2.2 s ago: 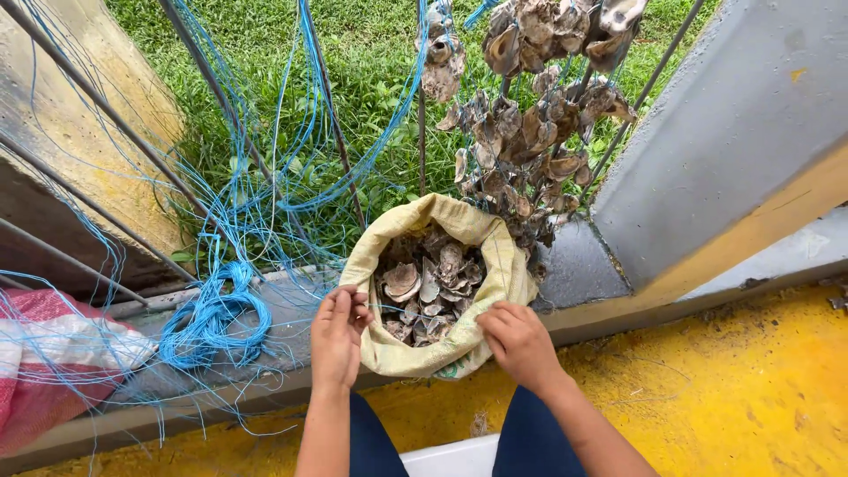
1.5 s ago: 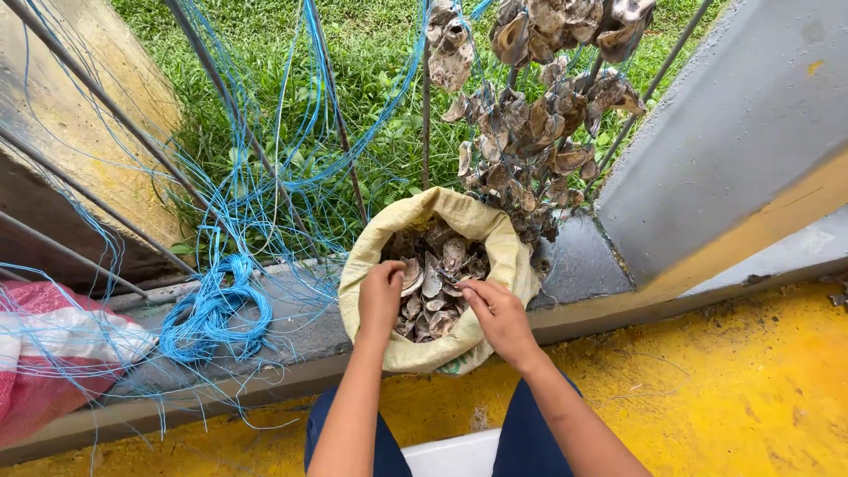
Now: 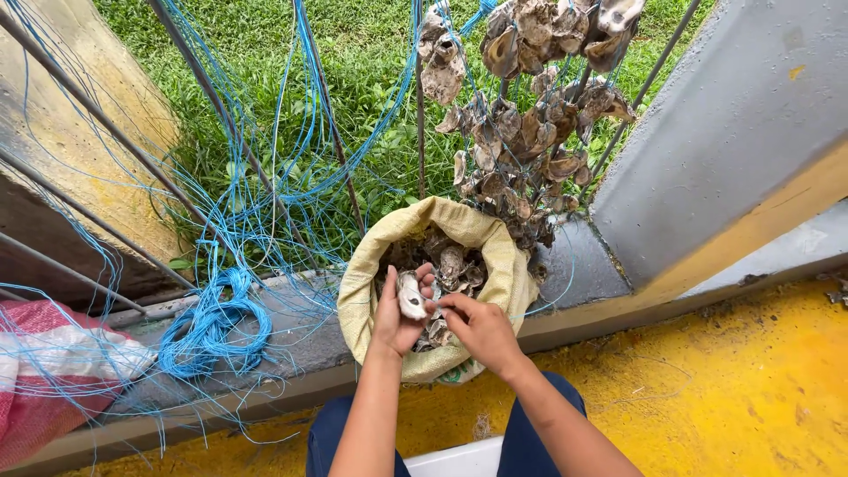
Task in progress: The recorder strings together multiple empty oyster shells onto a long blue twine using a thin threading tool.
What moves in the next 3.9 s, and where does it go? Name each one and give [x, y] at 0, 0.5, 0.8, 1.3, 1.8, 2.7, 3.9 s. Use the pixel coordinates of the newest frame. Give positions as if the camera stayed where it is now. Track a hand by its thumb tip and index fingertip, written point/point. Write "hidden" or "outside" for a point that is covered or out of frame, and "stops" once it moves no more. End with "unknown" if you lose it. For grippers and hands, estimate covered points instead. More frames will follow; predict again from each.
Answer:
oyster shell with dark-spotted white interior: [411, 297] [414, 303] [414, 302] [426, 305] [427, 311] [458, 228] [437, 191]
long blue twine strand: [554, 299] [558, 296] [558, 296] [533, 298] [494, 277] [417, 281] [408, 237]
left hand: [390, 268]/[426, 265] [390, 269]/[434, 268] [379, 268]/[437, 267] [393, 270]/[443, 270] [409, 286]/[420, 259] [217, 393]/[249, 392] [392, 310]/[394, 297]
right hand: [445, 314]/[439, 302] [439, 310]/[437, 298] [443, 308]/[439, 298] [438, 297]/[433, 291] [430, 297]/[433, 292] [463, 230]/[467, 226] [437, 174]/[437, 170]

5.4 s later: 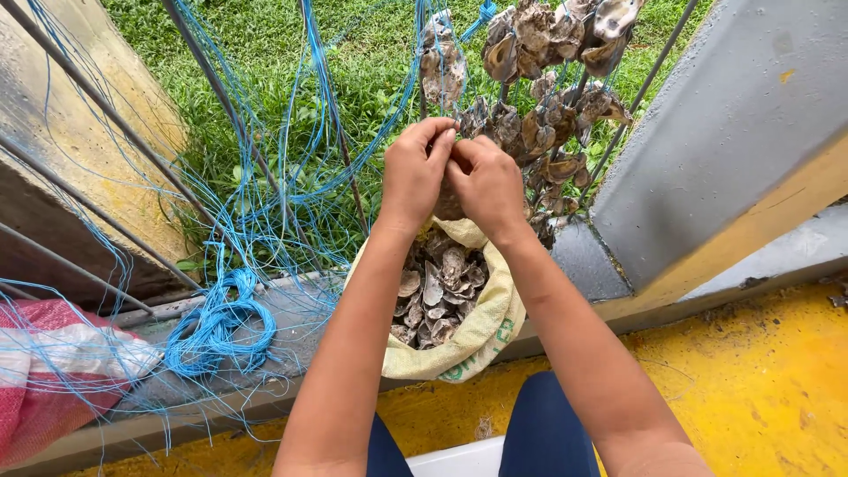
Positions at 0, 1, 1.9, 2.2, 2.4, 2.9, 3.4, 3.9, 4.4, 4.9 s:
oyster shell with dark-spotted white interior: [448, 201] hidden [476, 181] [475, 177] [478, 181] [480, 187] [476, 195] [485, 202] [479, 205] [455, 164]
long blue twine strand: [450, 139] [448, 136] [490, 201] [519, 179] [554, 189] [524, 265] [497, 293] [486, 293] [480, 292] [486, 271]
left hand: [448, 134]/[449, 123] [442, 137]/[442, 142] [463, 147]/[467, 140] [461, 147]/[465, 133] [462, 152]/[466, 134] [452, 160]/[476, 140] [459, 166]/[469, 153] [455, 162]/[461, 157] [458, 166]/[461, 168] [445, 172]/[441, 160]
right hand: [446, 157]/[451, 157] [447, 145]/[455, 121] [512, 229]/[512, 234] [616, 217]/[590, 223] [726, 235]/[692, 236] [626, 314]/[612, 323] [561, 371]/[543, 379] [520, 376]/[503, 380] [506, 376]/[492, 382] [500, 340]/[490, 344]

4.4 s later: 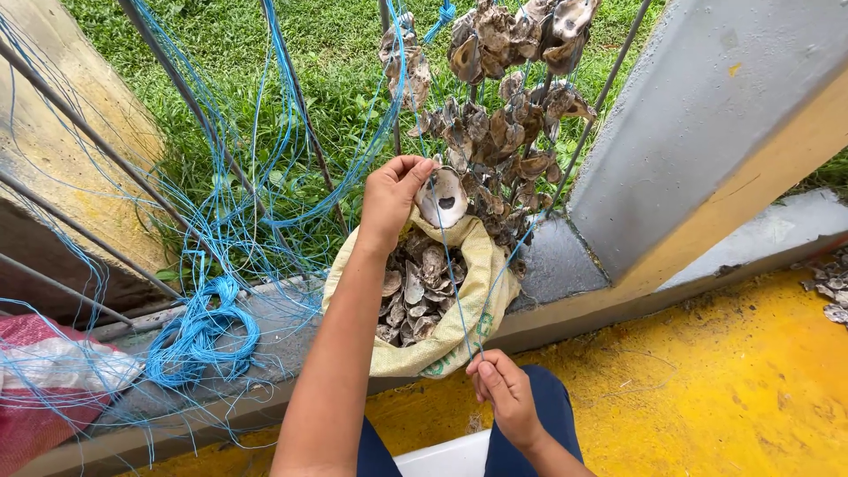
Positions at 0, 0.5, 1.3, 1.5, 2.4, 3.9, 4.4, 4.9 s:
oyster shell with dark-spotted white interior: [441, 197] [419, 162] stops
long blue twine strand: [454, 285] [462, 265] [416, 232] [418, 236] [422, 273] [424, 282] [421, 284] [411, 283]
left hand: [427, 163]/[431, 165] [415, 170]/[411, 159] [438, 266]/[440, 261] [408, 261]/[408, 256] [382, 302]/[372, 287] [391, 276]/[392, 270] [401, 282]/[387, 266] [394, 283]/[399, 279]
right hand: [484, 366]/[471, 373] [478, 332]/[469, 337] [448, 236]/[434, 231] [459, 240]/[439, 240] [441, 287]/[443, 283] [434, 292]/[435, 287] [427, 291]/[429, 286] [414, 284]/[417, 283]

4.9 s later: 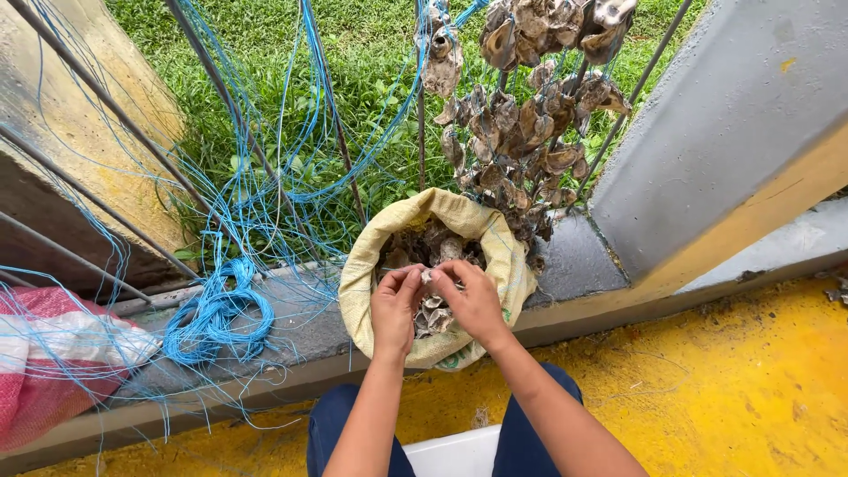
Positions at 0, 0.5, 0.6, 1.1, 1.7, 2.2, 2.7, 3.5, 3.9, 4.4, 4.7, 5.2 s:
pale oyster shell: [429, 288] [428, 302] [429, 305] [431, 327] [420, 346] [426, 315] [424, 297] [438, 290] [445, 296] [450, 289] [449, 278] [442, 270]
long blue twine strand: [429, 274] [423, 283] [422, 284] [424, 287] [415, 316] [431, 301] [422, 305] [440, 251] [442, 254] [455, 245] [453, 241] [444, 241]
left hand: [412, 273]/[417, 270] [411, 279]/[416, 277] [411, 282]/[413, 278] [401, 290]/[406, 289] [388, 303]/[392, 299] [409, 405]/[416, 408] [428, 453]/[429, 458] [421, 305]/[416, 288] [428, 271]/[422, 257] [454, 249]/[456, 244] [455, 246]/[455, 241] [438, 239]/[435, 240]
right hand: [434, 276]/[436, 275] [423, 294]/[432, 283] [420, 300]/[430, 284] [438, 289]/[439, 286] [421, 334]/[418, 322] [431, 307]/[430, 298] [429, 287]/[426, 275] [441, 271]/[447, 245] [444, 272]/[442, 253] [454, 263]/[459, 257] [464, 253]/[466, 249] [452, 248]/[463, 241]

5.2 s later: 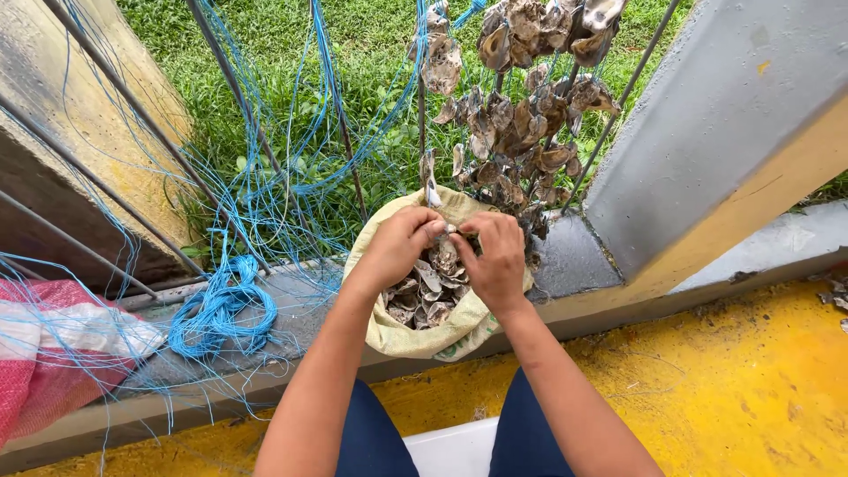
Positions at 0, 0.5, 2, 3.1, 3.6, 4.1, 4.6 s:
pale oyster shell: [445, 257] [440, 253] [471, 273] [460, 280] [462, 209] stops
long blue twine strand: [448, 229] [452, 242] [453, 300] [438, 298] [438, 292] [497, 260] [470, 254]
left hand: [442, 227]/[439, 229] [448, 235]/[447, 227] [445, 240]/[454, 241] [439, 265]/[441, 265] [424, 263]/[425, 251] [427, 322]/[434, 332] [427, 310]/[420, 311]
right hand: [455, 236]/[466, 229] [458, 246]/[454, 250] [455, 370]/[447, 377] [442, 380]/[439, 378] [446, 379]/[441, 380] [517, 284]/[510, 286] [465, 293]/[457, 273]

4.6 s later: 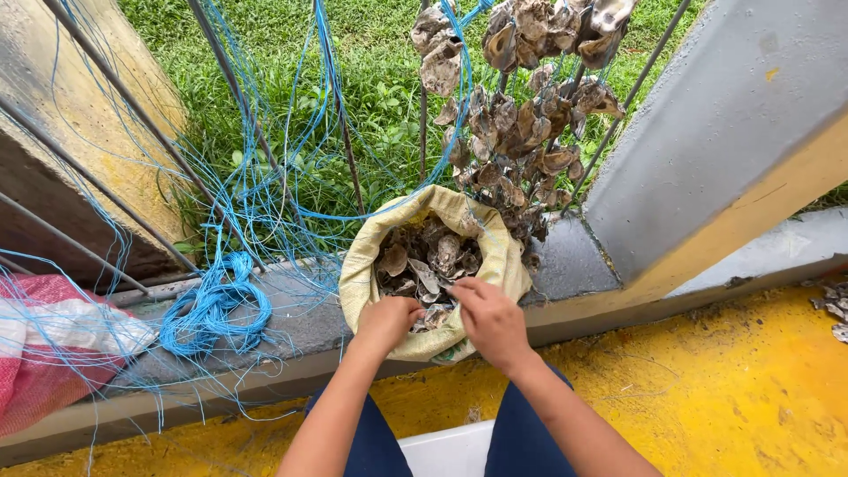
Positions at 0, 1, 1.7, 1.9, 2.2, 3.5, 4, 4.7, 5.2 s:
small gray oyster shell: hidden hidden [419, 284] [420, 285] [426, 299] [437, 320] [425, 351] [433, 364] [440, 370]
long blue twine strand: [470, 258] [463, 275] [447, 282] [442, 290] [435, 302] [446, 345] [427, 322] [432, 310] [445, 301]
left hand: [424, 314]/[417, 314] [397, 246]/[397, 236] [394, 274]/[400, 280] [397, 279]/[402, 285] [410, 290]/[406, 285] [405, 385]/[417, 391] [432, 436]/[434, 448] [445, 452]/[428, 422] [415, 364]/[414, 353]
right hand: [465, 298]/[457, 278] [453, 298]/[458, 298] [442, 297]/[445, 292] [441, 306]/[444, 301] [438, 311]/[442, 307] [455, 322]/[452, 314] [432, 352]/[433, 346] [430, 348]/[425, 343] [445, 349]/[438, 340]

